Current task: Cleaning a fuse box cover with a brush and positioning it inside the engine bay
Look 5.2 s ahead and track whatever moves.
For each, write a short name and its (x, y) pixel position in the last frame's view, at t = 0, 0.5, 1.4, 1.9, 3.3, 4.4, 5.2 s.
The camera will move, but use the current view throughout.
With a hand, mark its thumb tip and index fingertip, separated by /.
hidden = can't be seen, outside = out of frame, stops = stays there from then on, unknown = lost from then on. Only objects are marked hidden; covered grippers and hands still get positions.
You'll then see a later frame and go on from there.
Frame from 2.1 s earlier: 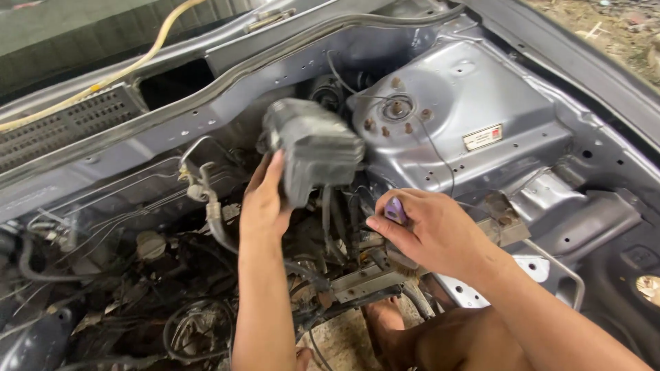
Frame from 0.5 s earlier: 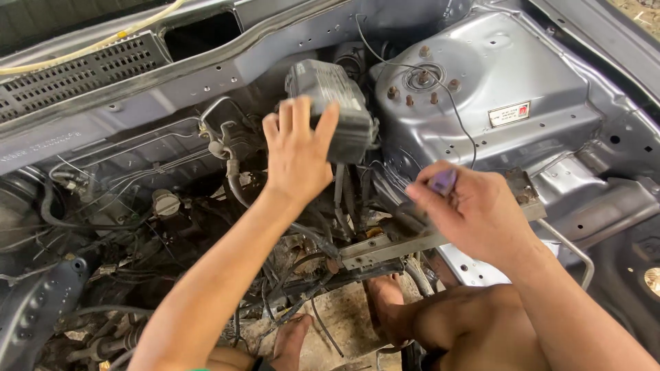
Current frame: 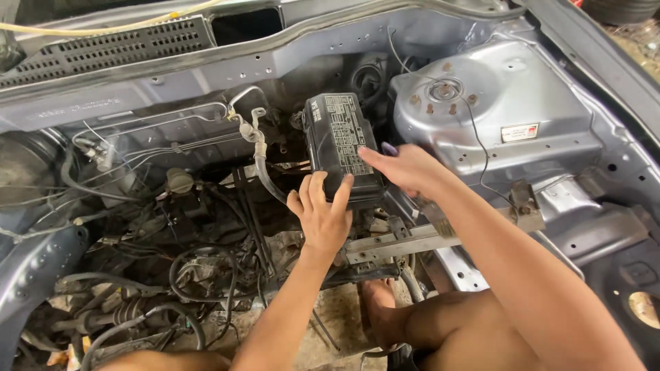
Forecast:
black plastic fuse box: (342, 146) (328, 153) (331, 137) (337, 111) (320, 137) (305, 156) (301, 188)
purple-handled brush: (421, 196) (387, 176) (390, 159) (399, 118) (367, 159) (335, 133) (306, 168)
left hand: (333, 188)/(348, 177) (338, 208)/(327, 173) (293, 143)/(303, 139) (306, 123)/(305, 106) (318, 118)/(320, 98) (285, 106)/(278, 108) (309, 183)/(294, 180)
right hand: (365, 154)/(391, 176) (304, 131)/(352, 137) (314, 106)/(365, 102) (313, 71)/(349, 82) (324, 104)/(343, 122) (293, 137)/(334, 139) (295, 182)/(315, 176)

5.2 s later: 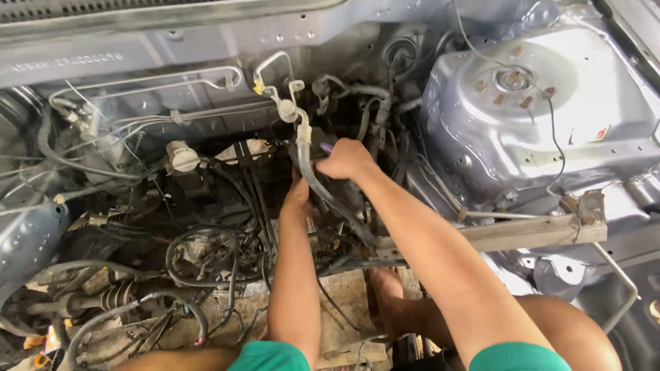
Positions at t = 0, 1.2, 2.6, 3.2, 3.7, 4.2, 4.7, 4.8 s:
black plastic fuse box: (322, 173) (331, 178) (342, 184) (345, 193) (343, 202) (340, 210) (334, 181) (334, 181)
purple-handled brush: (330, 151) (348, 124) (317, 133) (321, 133) (321, 136) (317, 145) (330, 116) (325, 119)
left hand: (335, 170)/(312, 163) (333, 176)/(301, 170) (345, 170)/(309, 159) (336, 197)/(307, 165) (296, 175)/(300, 172) (305, 181)/(309, 176) (308, 169)/(309, 167) (307, 167)/(308, 165)
right hand: (319, 167)/(337, 160) (348, 119)/(347, 116) (312, 135)/(327, 133) (307, 134)/(324, 139) (314, 141)/(326, 140) (315, 150)/(328, 152) (329, 116)/(325, 118) (330, 116)/(333, 124)

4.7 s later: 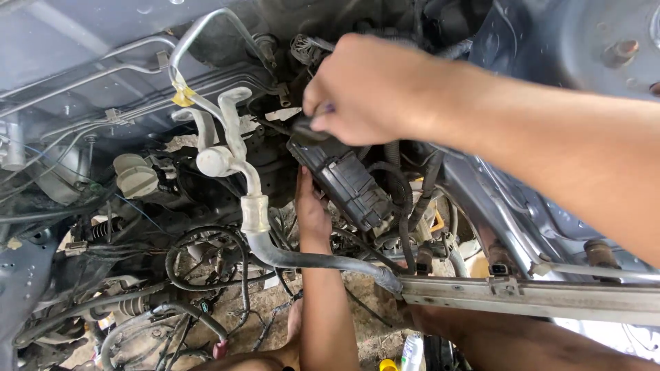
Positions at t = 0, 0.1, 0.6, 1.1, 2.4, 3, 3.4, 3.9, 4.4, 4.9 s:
purple-handled brush: (318, 117) (309, 126) (322, 121) (340, 122) hidden hidden hidden (346, 115) (340, 134) (343, 125)
left hand: (305, 169)/(308, 158) (302, 167)/(307, 156) (302, 170)/(305, 158) (303, 169)/(301, 157) (303, 170)/(301, 157) (312, 163)/(283, 138) (320, 163)/(286, 138) (313, 166)/(285, 141) stops
right hand: (314, 122)/(311, 118) (316, 123)/(325, 128) (319, 114)/(336, 115) (370, 103)/(368, 114) (360, 131)/(366, 127) (363, 120)/(375, 141) (381, 117)/(383, 139) (393, 94)/(385, 113) (363, 124)/(351, 137) (369, 104)/(367, 113)

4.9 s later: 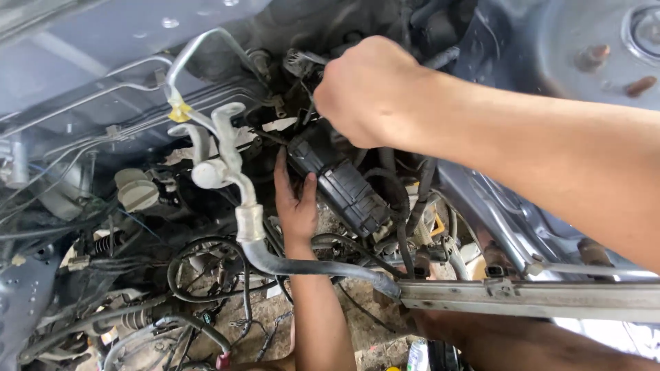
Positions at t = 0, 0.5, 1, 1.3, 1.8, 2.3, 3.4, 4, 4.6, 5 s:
black plastic fuse box: (339, 179) (339, 180) (348, 192) stops
purple-handled brush: (336, 132) (347, 140) (324, 144) (325, 136) (359, 120) (360, 116) (366, 121) (369, 125) (347, 135) (345, 129)
left hand: (310, 174)/(283, 151) (311, 175)/(284, 151) (338, 161)/(335, 144) (345, 147)/(341, 143) (347, 142)/(343, 130) (352, 130)/(346, 122) (344, 141)/(343, 130) (344, 147)/(350, 146) (339, 162)/(332, 155) (343, 152)/(324, 147)
right hand: (360, 111)/(360, 120) (363, 131)/(373, 130) (331, 157)/(324, 154) (301, 138)/(290, 109) (294, 56)/(316, 44) (376, 73)/(402, 72) (389, 175)/(405, 191) outside (404, 198)/(410, 181) (382, 166)/(370, 163)

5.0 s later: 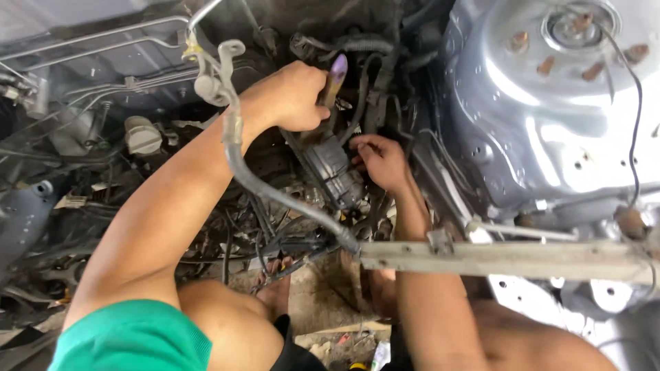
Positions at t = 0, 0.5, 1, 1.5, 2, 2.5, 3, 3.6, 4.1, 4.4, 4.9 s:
purple-handled brush: (330, 95) (341, 85) (361, 70) (343, 88) (315, 94) (302, 122) (271, 136) (270, 133) (274, 136) (244, 103) (271, 127)
left hand: (326, 114)/(311, 109) (332, 106)/(330, 94) (356, 94)/(361, 82) (343, 103)/(336, 103) (325, 114)/(322, 108) (310, 116)/(305, 118) (286, 138)/(275, 132) (273, 129)/(255, 142) (283, 121)/(259, 126) (279, 113)/(252, 114) (271, 108)/(258, 109)
right hand: (363, 144)/(353, 141) (347, 151)/(349, 134) (342, 159)/(347, 135) stops

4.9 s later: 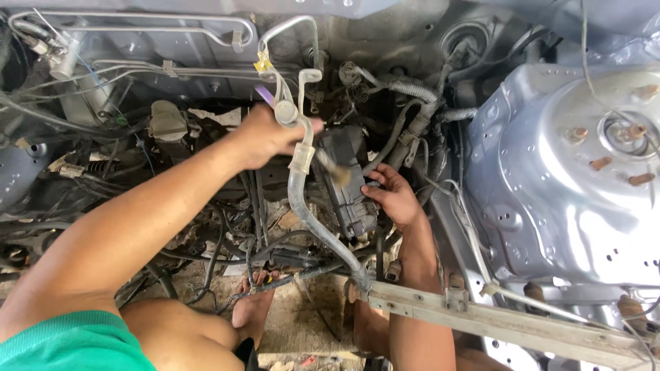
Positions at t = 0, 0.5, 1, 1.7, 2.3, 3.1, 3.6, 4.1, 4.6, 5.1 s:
purple-handled brush: (309, 144) (314, 163) (309, 137) (309, 138) (298, 119) (315, 146) (314, 131) (343, 156) (356, 140) (344, 129)
left hand: (316, 128)/(298, 123) (321, 136)/(304, 137) (334, 148)/(310, 151) (342, 148)/(322, 146) (317, 127)/(313, 118) (315, 154)/(325, 147) (317, 138)/(318, 133) (346, 153)/(351, 149) (354, 143)/(353, 141) (345, 138)/(347, 128)

